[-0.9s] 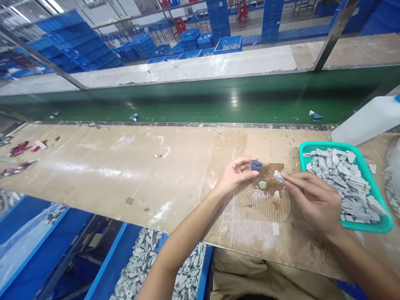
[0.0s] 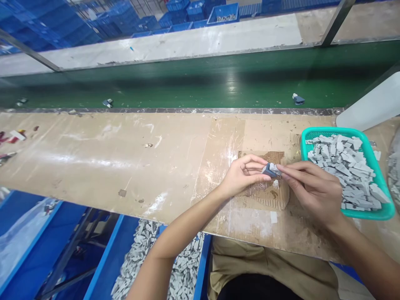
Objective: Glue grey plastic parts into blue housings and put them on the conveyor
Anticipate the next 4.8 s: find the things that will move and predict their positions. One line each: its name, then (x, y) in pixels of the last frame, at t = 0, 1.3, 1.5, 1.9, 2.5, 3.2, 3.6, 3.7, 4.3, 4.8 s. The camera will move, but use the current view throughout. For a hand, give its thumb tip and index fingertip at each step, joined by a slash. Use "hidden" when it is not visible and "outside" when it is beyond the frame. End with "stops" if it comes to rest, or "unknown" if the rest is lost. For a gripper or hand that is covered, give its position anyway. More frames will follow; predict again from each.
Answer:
blue plastic housing: (269, 172) (269, 174) (270, 174) (269, 174) (269, 169) (265, 169) (235, 78) (229, 77) stops
blue plastic housing: (298, 99) (298, 99) (298, 99) (298, 99) (298, 99) (298, 99) (298, 99) (298, 99) (298, 99) (230, 88)
left hand: (273, 183)/(267, 166) (275, 183)/(265, 171) (275, 184)/(264, 172) (275, 184)/(263, 174) (275, 177)/(264, 168) (261, 168)/(264, 167) (211, 100)/(206, 96) (208, 95)/(200, 92) (212, 105)/(212, 101) (207, 105)/(208, 100)
right hand: (285, 175)/(276, 166) (289, 177)/(275, 173) (292, 177)/(277, 175) (289, 179)/(272, 176) (284, 174)/(268, 167) (272, 183)/(262, 159) (332, 146)/(332, 125) (338, 143)/(335, 126) (324, 157)/(312, 151) (321, 150)/(315, 148)

